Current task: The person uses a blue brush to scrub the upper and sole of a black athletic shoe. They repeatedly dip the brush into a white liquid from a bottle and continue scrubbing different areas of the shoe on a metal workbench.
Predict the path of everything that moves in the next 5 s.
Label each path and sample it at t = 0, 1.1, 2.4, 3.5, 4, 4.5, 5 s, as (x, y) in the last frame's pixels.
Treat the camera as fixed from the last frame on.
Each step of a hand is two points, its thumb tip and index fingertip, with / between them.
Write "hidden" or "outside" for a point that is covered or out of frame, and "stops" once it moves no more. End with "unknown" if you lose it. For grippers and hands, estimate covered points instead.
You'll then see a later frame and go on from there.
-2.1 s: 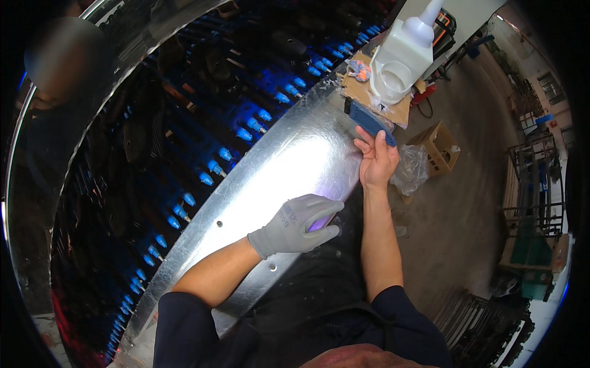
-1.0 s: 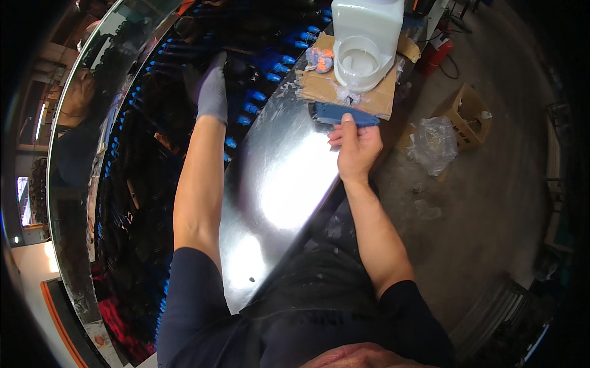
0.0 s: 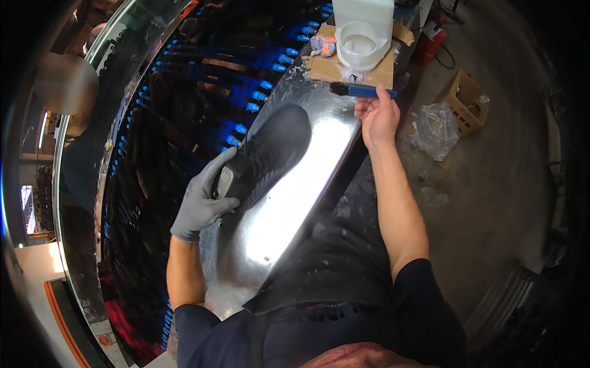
blue brush: (362, 90) (384, 34) (384, 39) (345, 144) (338, 153) (316, 192) (329, 181)
black athletic shoe: (265, 158) (254, 156) (264, 193) (268, 188) (266, 191) (272, 186) (278, 171)
left hand: (234, 201)/(232, 150) (294, 178)/(254, 109) (273, 235)/(238, 206) (230, 219)/(229, 189) (234, 221)/(232, 194) (236, 215)/(236, 191) (270, 217)/(249, 182)
right hand: (380, 85)/(368, 88) (382, 39)/(388, 41) (387, 36)/(389, 41) (351, 144)/(346, 141) (339, 160)/(338, 151) (317, 196)/(317, 182) (327, 194)/(322, 184)

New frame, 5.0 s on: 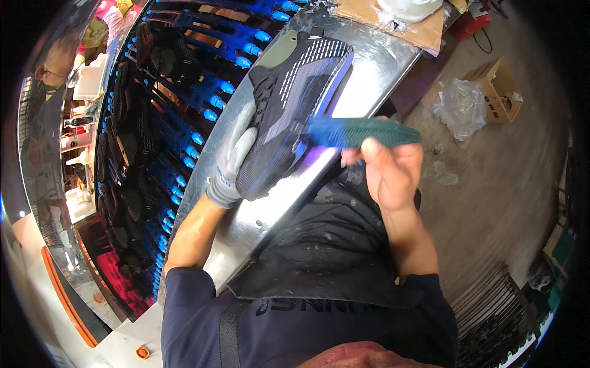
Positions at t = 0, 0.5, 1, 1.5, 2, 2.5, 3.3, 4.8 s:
blue brush: (360, 132) (372, 119) (348, 182) (415, 136) (433, 110) (413, 205) (483, 171) (449, 1)
black athletic shoe: (293, 110) (299, 103) (298, 105) (312, 106) (325, 93) (338, 90) (380, 55) (292, 32)
left hand: (276, 164)/(255, 120) (283, 157)/(268, 117) (287, 167)/(270, 116) (318, 141)/(300, 86) (320, 136)/(327, 72) (324, 138)/(348, 68) (367, 92)/(392, 15) (279, 63)/(272, 11)
right hand: (355, 148)/(351, 134) (370, 133)/(371, 120) (341, 190)/(350, 171) (412, 160)/(411, 133) (440, 125)/(432, 115) (415, 202)/(432, 185) (479, 166)/(503, 149) (448, 3)/(451, 5)

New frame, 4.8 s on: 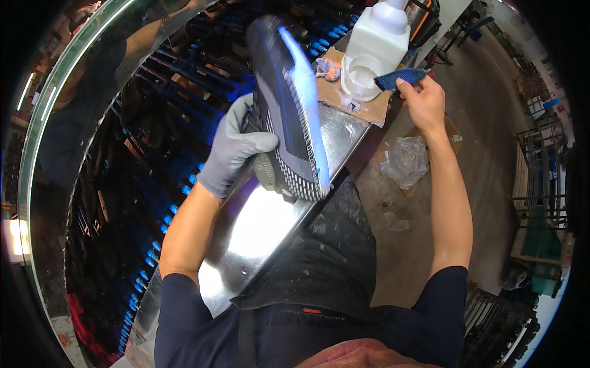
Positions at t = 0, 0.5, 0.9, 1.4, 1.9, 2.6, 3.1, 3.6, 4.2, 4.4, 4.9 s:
blue brush: (400, 78) (382, 73) (397, 80) (367, 130) (368, 123) (366, 144) (345, 165) (361, 150) (328, 196) (319, 204) (352, 147)
black athletic shoe: (288, 115) (271, 159) (275, 163) (281, 168) (278, 168) (280, 166) (279, 162) (281, 164) (284, 158) (286, 158) (284, 151)
left hand: (279, 140)/(271, 92) (241, 176)/(255, 152) (243, 183)/(259, 149) (248, 190)/(272, 143) (240, 191)/(263, 150) (241, 188)/(266, 148) (240, 178)/(263, 147) (244, 181)/(263, 140) (254, 170)/(278, 139) (256, 171)/(278, 141) (257, 159)/(275, 137)
right hand: (399, 81)/(401, 81) (381, 72)/(385, 76) (402, 85)/(396, 86) (375, 138)/(368, 130) (374, 130)/(370, 120) (368, 153)/(368, 143) (345, 171)/(347, 158) (360, 158)/(364, 149) (335, 198)/(335, 182) (332, 210)/(327, 191) (353, 162)/(351, 150)

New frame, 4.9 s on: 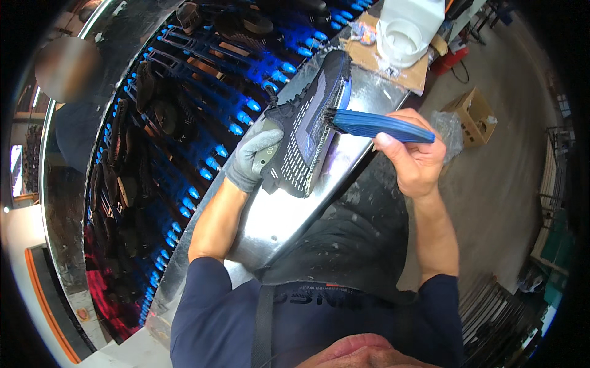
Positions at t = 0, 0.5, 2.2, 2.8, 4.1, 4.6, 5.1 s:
blue brush: (379, 125) (358, 159) (378, 145) (378, 146) (297, 195) (361, 94) (354, 106)
black athletic shoe: (307, 127) (296, 125) (289, 75) (294, 69) (269, 147) (200, 100) hidden
left hand: (277, 136)/(297, 112) (259, 122)/(288, 106) (273, 91)/(267, 60) (289, 102)/(267, 52) (227, 157)/(258, 139) (181, 108)/(182, 102) (182, 83)/(156, 67)
right hand: (379, 142)/(377, 128) (363, 166)/(362, 154) (388, 151)/(386, 131) (390, 143)/(386, 134) (307, 204)/(304, 185) (371, 94)/(363, 98) (363, 107)/(354, 108)

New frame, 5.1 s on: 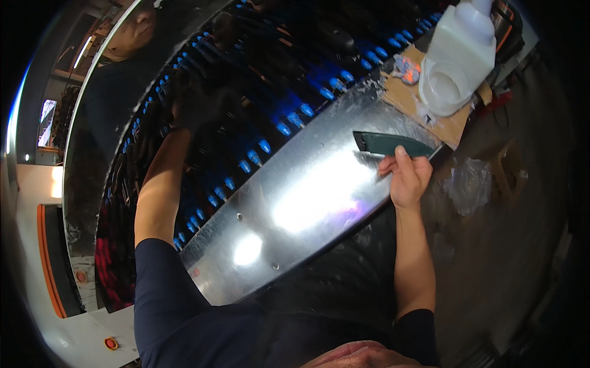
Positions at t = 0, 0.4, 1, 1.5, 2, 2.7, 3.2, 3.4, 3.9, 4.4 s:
blue brush: (392, 144) (385, 153) (408, 156) (451, 140) (481, 106) (469, 82) (448, 123) (412, 161) (408, 154) (384, 194)
black athletic shoe: hidden hidden (321, 114) (275, 219) (277, 152) (304, 190) (311, 186) stops
left hand: (222, 85)/(198, 64) (354, 22)/(326, 28) (303, 101)/(296, 85) (322, 272)/(325, 203) (312, 215)/(294, 104) (304, 236)/(274, 183) (283, 216)/(277, 175) (285, 237)/(274, 197) (268, 206)/(271, 177) (264, 201)/(272, 175)
right hand: (400, 147)/(391, 146) (389, 155)/(383, 156) (421, 159)/(413, 155) (464, 148)/(456, 141) (483, 104)/(480, 106) (469, 78)/(472, 87) (460, 124)/(452, 127) (424, 167)/(412, 164) (412, 159)/(406, 156) (383, 201)/(385, 190)

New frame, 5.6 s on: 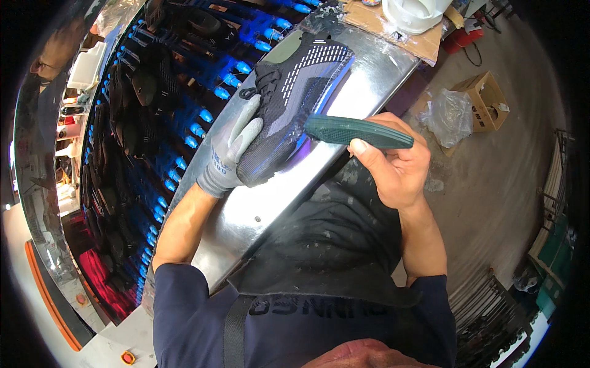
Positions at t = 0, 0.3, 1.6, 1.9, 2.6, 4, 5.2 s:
blue brush: (356, 132) (341, 167) (419, 161) (448, 132) (448, 163) (471, 84) (422, 14)
black athletic shoe: (290, 106) (289, 107) (326, 98) (339, 89) (351, 92) (389, 13) (274, 99)
left hand: (279, 156)/(264, 113) (278, 160)/(266, 114) (314, 148)/(338, 80) (326, 138)/(356, 68) (339, 134)/(372, 65) (359, 57)/(401, 12) (238, 121)/(259, 89)
right hand: (356, 145)/(355, 133) (340, 177)/(342, 158) (415, 177)/(423, 154) (451, 150)/(447, 133) (440, 172)/(454, 150) (495, 105)/(489, 74) (424, 11)/(428, 19)

